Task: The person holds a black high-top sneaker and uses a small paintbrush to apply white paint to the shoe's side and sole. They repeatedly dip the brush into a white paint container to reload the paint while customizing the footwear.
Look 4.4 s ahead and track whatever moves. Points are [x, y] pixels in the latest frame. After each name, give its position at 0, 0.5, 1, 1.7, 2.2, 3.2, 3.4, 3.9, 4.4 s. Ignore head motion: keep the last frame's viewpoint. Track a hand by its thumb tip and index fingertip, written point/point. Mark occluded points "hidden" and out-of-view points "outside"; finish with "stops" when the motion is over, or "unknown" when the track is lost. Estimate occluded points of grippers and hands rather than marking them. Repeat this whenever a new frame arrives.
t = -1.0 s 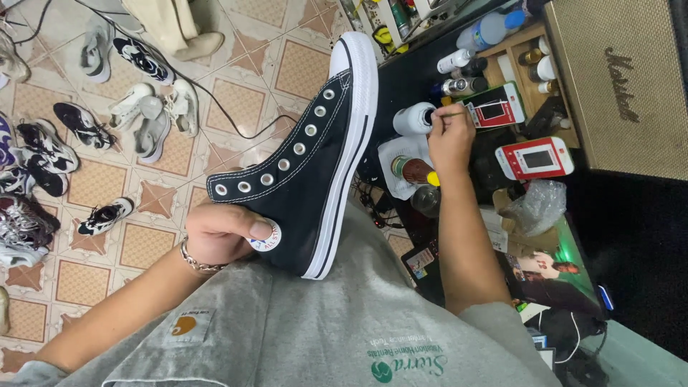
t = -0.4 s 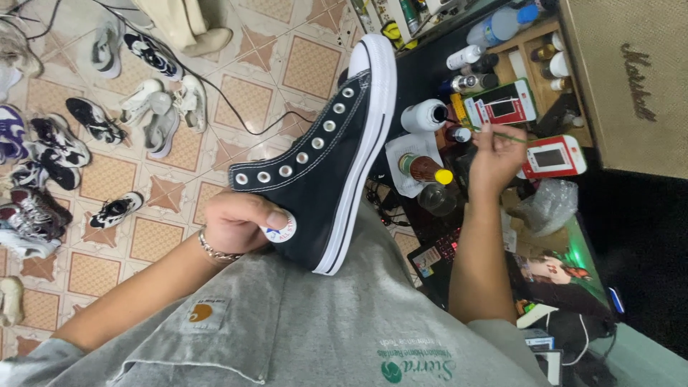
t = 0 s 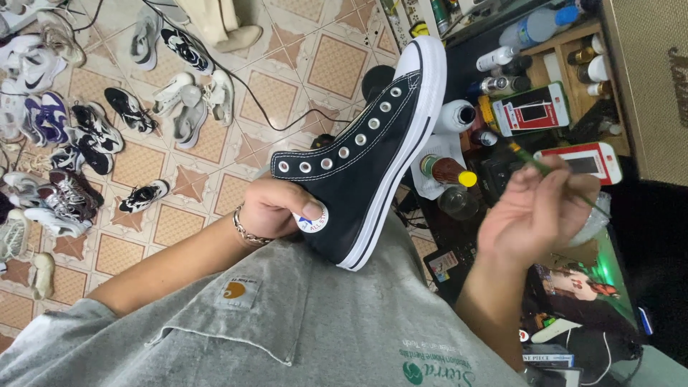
black high-top sneaker: [363, 170] [378, 175] [378, 175] [378, 174] [376, 173] [374, 173] [372, 174] [368, 172] [361, 170]
green-handled paintbrush: [557, 178] [496, 196] [495, 198] [495, 199] [484, 199] [492, 202] [491, 199] [484, 199] [481, 200]
left hand: [313, 209]/[321, 204] [321, 225]/[325, 219] [322, 223]/[328, 218] [321, 226]/[325, 222] [319, 221]/[340, 203] [318, 222]/[333, 208] [319, 222]/[328, 215] [313, 223]/[315, 216] [306, 214]/[322, 202]
right hand: [553, 171]/[561, 181] [503, 193]/[499, 216] [497, 194]/[510, 209] [497, 196]/[513, 213] [487, 198]/[505, 211] [493, 198]/[505, 218] [494, 196]/[509, 213] [484, 194]/[500, 210] [481, 195]/[497, 208]

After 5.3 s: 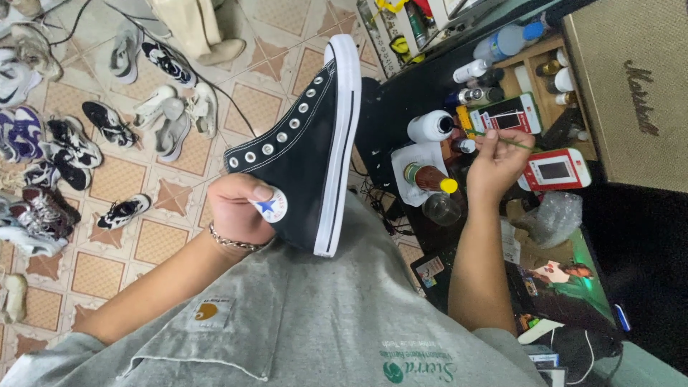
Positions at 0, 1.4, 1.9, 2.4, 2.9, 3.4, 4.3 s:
black high-top sneaker: [307, 159] [323, 146] [339, 157] [349, 180] stops
green-handled paintbrush: [498, 140] [495, 150] [504, 164] [480, 208] [472, 210] [472, 212] [467, 220]
left hand: [258, 205]/[288, 179] [281, 192]/[292, 196] [276, 210]/[302, 177] [296, 227]/[297, 219] [302, 232]/[294, 224] [302, 237]/[298, 228] [301, 232]/[295, 222]
right hand: [493, 132]/[503, 134] [491, 140]/[501, 144] [503, 156]/[509, 157] [495, 211]/[512, 219] [487, 215]/[503, 226] [488, 216]/[505, 230] [484, 224]/[498, 241]

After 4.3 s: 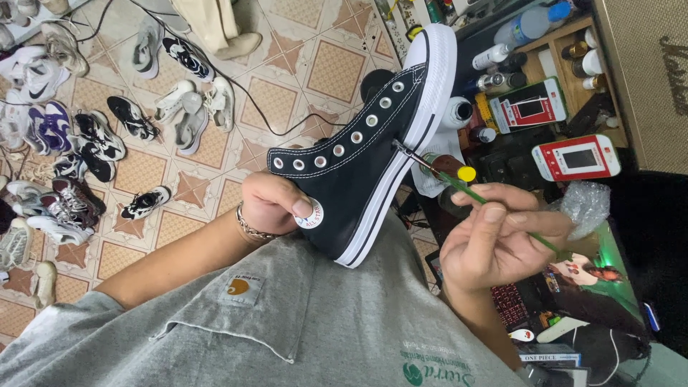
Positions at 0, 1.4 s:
green-handled paintbrush: [478, 198] [473, 219]
left hand: [310, 215]/[304, 205] [300, 206]/[313, 187]
right hand: [497, 202]/[512, 220] [485, 214]/[499, 232]

